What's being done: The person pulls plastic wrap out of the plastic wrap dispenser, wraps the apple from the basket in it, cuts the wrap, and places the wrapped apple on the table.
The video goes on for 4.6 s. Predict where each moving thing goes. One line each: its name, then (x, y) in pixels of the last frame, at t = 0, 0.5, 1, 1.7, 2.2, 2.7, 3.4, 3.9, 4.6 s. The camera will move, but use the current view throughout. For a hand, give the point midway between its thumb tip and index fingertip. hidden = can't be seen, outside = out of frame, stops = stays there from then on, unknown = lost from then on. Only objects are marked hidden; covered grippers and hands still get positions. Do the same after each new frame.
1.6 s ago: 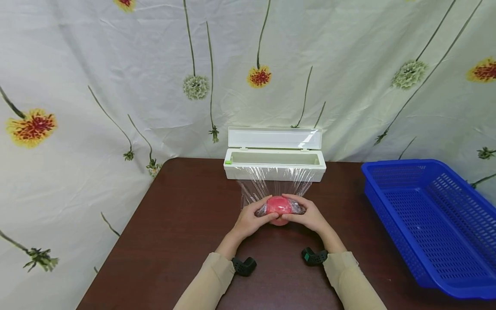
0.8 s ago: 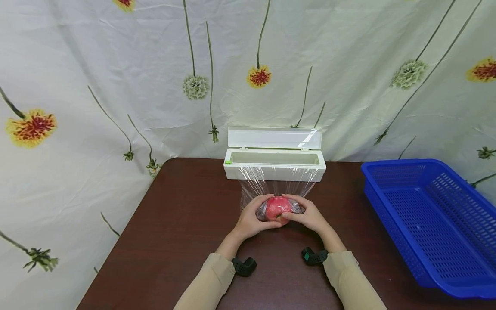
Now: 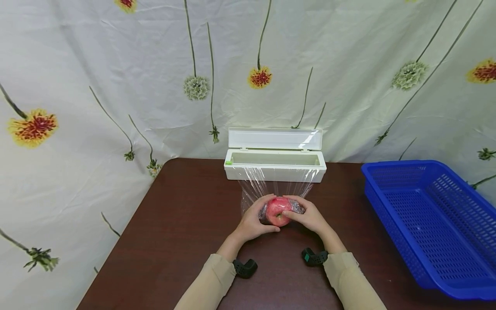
red apple: (279, 211) (279, 210) (279, 209) (279, 207) (279, 205) (280, 203) stops
left hand: (268, 212) (269, 211) (268, 208) (265, 206) (265, 204) (264, 204) (264, 200) stops

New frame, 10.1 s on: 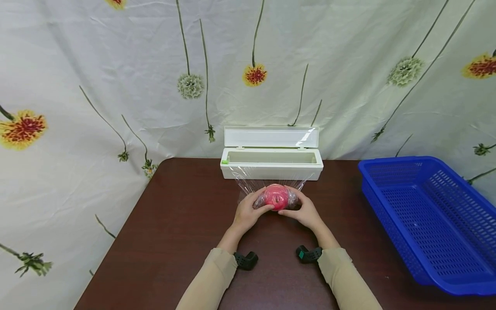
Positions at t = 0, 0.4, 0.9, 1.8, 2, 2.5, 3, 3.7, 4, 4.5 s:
right hand: (272, 198) (272, 198) (272, 199) (273, 198) (273, 197) (273, 196) (273, 192) (272, 194) (273, 193) (275, 188)

